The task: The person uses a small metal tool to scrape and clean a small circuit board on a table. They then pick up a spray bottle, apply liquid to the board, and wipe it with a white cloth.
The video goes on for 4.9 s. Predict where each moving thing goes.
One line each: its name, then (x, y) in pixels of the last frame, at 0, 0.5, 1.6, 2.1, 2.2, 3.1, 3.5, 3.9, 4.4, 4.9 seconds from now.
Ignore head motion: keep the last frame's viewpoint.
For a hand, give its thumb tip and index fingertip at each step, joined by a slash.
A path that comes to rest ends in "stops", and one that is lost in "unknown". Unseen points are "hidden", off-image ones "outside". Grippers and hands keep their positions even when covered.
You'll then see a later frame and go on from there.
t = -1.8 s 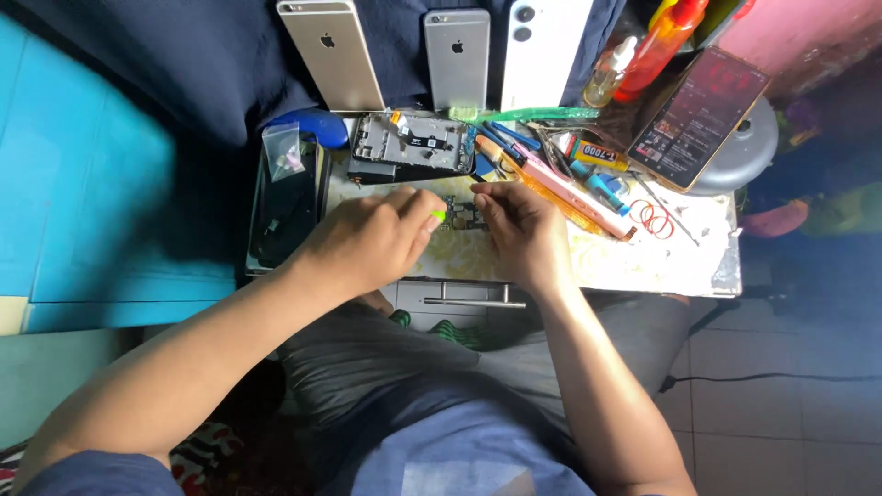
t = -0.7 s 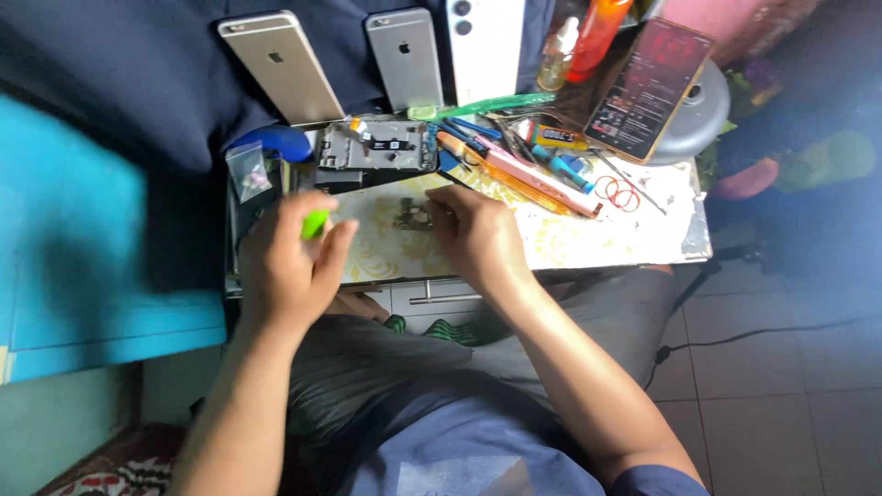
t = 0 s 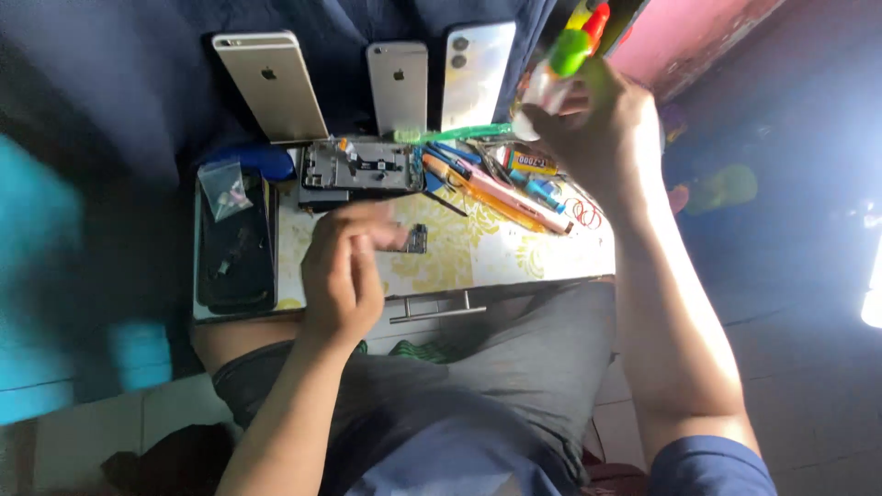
small clear dropper bottle: (531, 98) (531, 98) (523, 87) (416, 315) (419, 315) (407, 360) (410, 335) (403, 327) (398, 331) (368, 302)
white dropper cap with pipette: (542, 76) (542, 76) hidden (445, 302) (442, 311) (419, 352) (425, 323) (418, 313) (399, 319) (436, 190)
left hand: (361, 236)/(386, 228) (395, 272)/(365, 265) (398, 276)/(358, 254) (440, 311)/(438, 288) (437, 310)/(421, 308) (438, 361)/(413, 375) (441, 330)/(420, 333) (438, 327)/(421, 322) (421, 329)/(408, 332) (385, 290)/(362, 312)
right hand: (525, 114)/(554, 75) (538, 111)/(574, 108) (545, 72)/(551, 78) (389, 315)/(426, 302) (389, 322)/(438, 309) (405, 379)/(412, 331) (404, 346)/(412, 284) (405, 339)/(405, 274) (380, 326)/(384, 310) (401, 214)/(418, 177)

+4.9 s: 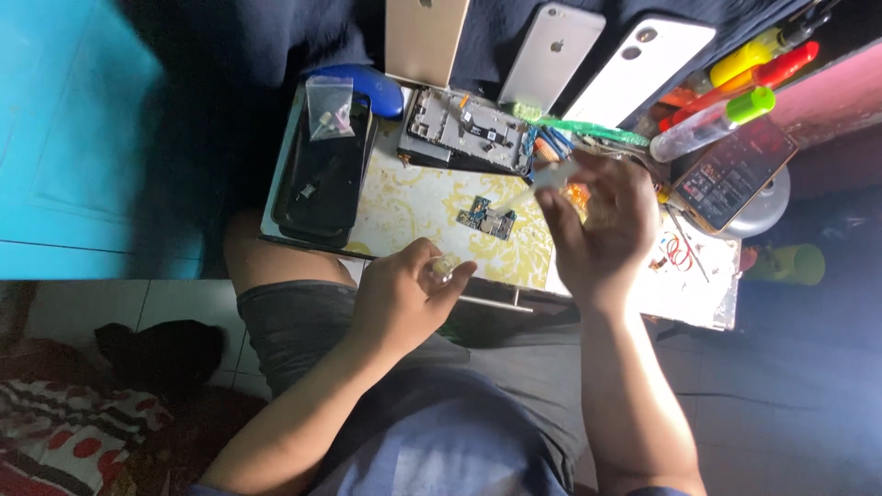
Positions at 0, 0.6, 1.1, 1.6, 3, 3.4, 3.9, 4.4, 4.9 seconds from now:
small clear dropper bottle: (440, 271) (405, 284) (408, 283) (415, 280) (473, 326) (467, 325) (454, 304) (439, 280) (692, 93)
white dropper cap with pipette: (549, 179) (484, 194) (503, 191) (500, 176) (503, 328) (490, 328) (472, 301) (456, 279) hidden
left hand: (470, 267)/(437, 281) (440, 266)/(419, 281) (443, 267)/(419, 280) (446, 270)/(419, 281) (477, 316)/(464, 326) (471, 328)/(460, 337) (449, 338)/(443, 340) (455, 297)/(444, 268) (505, 245)/(468, 186)
right hand: (531, 198)/(569, 166) (479, 202)/(494, 172) (496, 197)/(511, 172) (495, 181)/(509, 153) (494, 353)/(521, 315) (473, 343)/(499, 323) (446, 315)/(478, 333) (436, 296)/(461, 277) (730, 83)/(723, 76)

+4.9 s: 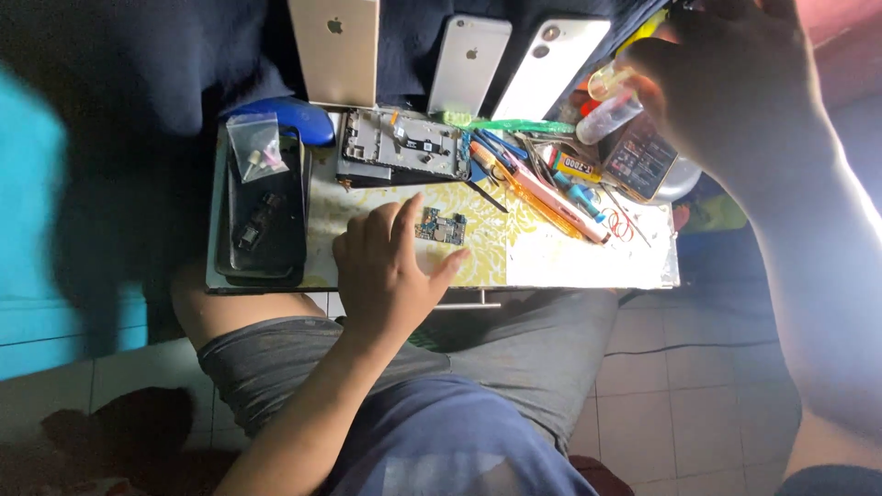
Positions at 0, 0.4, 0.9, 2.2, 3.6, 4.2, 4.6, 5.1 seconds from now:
small clear dropper bottle: (608, 81) (579, 93) (577, 101) (589, 94) stops
orange toothbrush: (526, 196) (526, 196) (526, 196) (539, 193) (515, 238) (517, 236) (519, 240) (503, 236)
left hand: (466, 249)/(419, 201) (467, 241)/(422, 190) (457, 251)/(442, 200) (470, 254)/(444, 212) (480, 284)/(466, 237) stops
right hand: (638, 66)/(631, 61) (618, 80)/(601, 84) (610, 71)/(588, 79) (547, 211)/(554, 206) (529, 267)/(516, 247) (528, 269)/(516, 254) (529, 271)/(519, 253) (515, 266)/(505, 248)

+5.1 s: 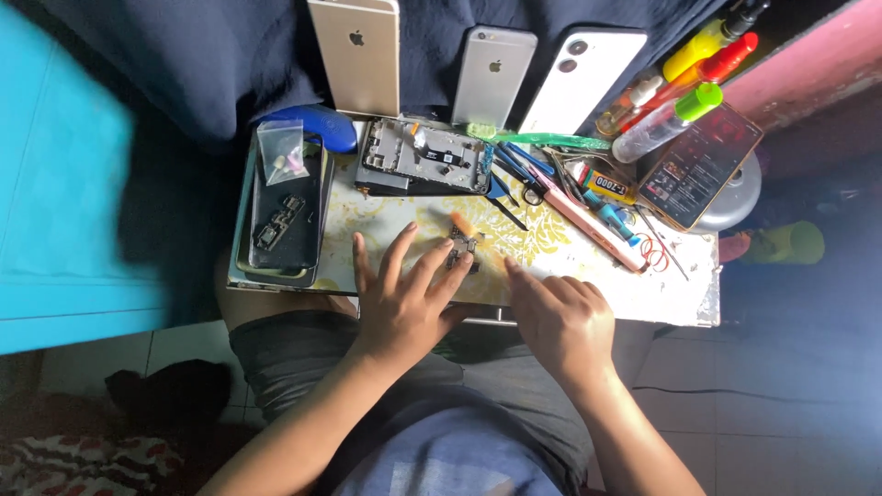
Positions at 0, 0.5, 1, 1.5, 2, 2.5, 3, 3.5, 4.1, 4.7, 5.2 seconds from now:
orange toothbrush: (502, 260) (515, 266) (510, 270) (505, 280) (500, 281) (494, 280) (509, 283) (503, 289) (514, 277) (501, 297) (494, 287)
left hand: (486, 308)/(469, 260) (484, 307)/(470, 262) (472, 305)/(472, 262) (483, 299)/(471, 258) (475, 291)/(471, 260) (475, 292)/(472, 256) (487, 305)/(468, 259) stops
right hand: (521, 290)/(512, 270) (525, 299)/(519, 277) (525, 295)/(513, 276) (517, 302)/(510, 283) (512, 304)/(506, 282) (510, 305)/(505, 279) (519, 310)/(517, 288) (514, 312)/(510, 295) (516, 307)/(515, 288) (509, 316)/(505, 304) (505, 308)/(500, 287)

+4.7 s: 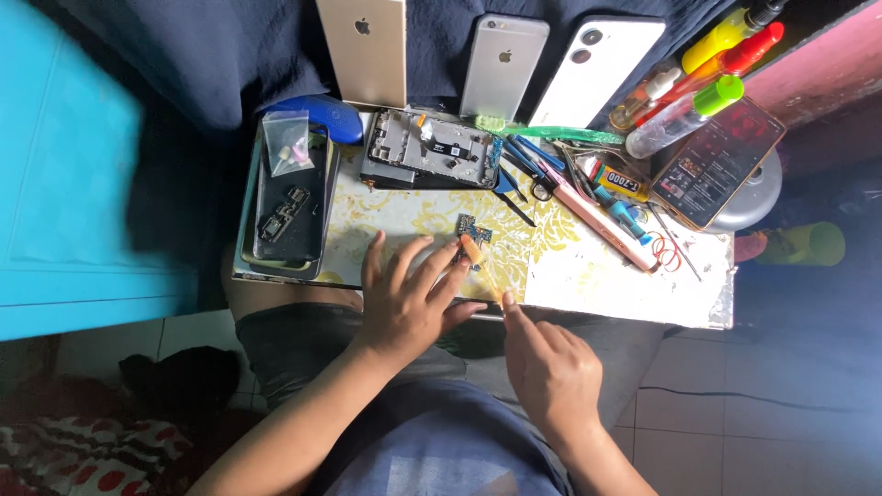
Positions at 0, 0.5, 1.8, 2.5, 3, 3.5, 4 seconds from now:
orange toothbrush: (504, 295) (498, 285) (515, 279) (525, 290) (528, 280) (538, 265) (536, 256)
left hand: (483, 305)/(464, 262) (484, 302)/(464, 261) (495, 308)/(473, 261) (501, 313)/(469, 269) (494, 310)/(469, 268) (483, 305)/(463, 265) (481, 303)/(462, 271)
right hand: (513, 314)/(509, 302) (509, 305)/(504, 285) (523, 312)/(516, 285) (533, 318)/(528, 292) (537, 315)/(527, 287) (558, 298)/(543, 276) (558, 275)/(543, 263)

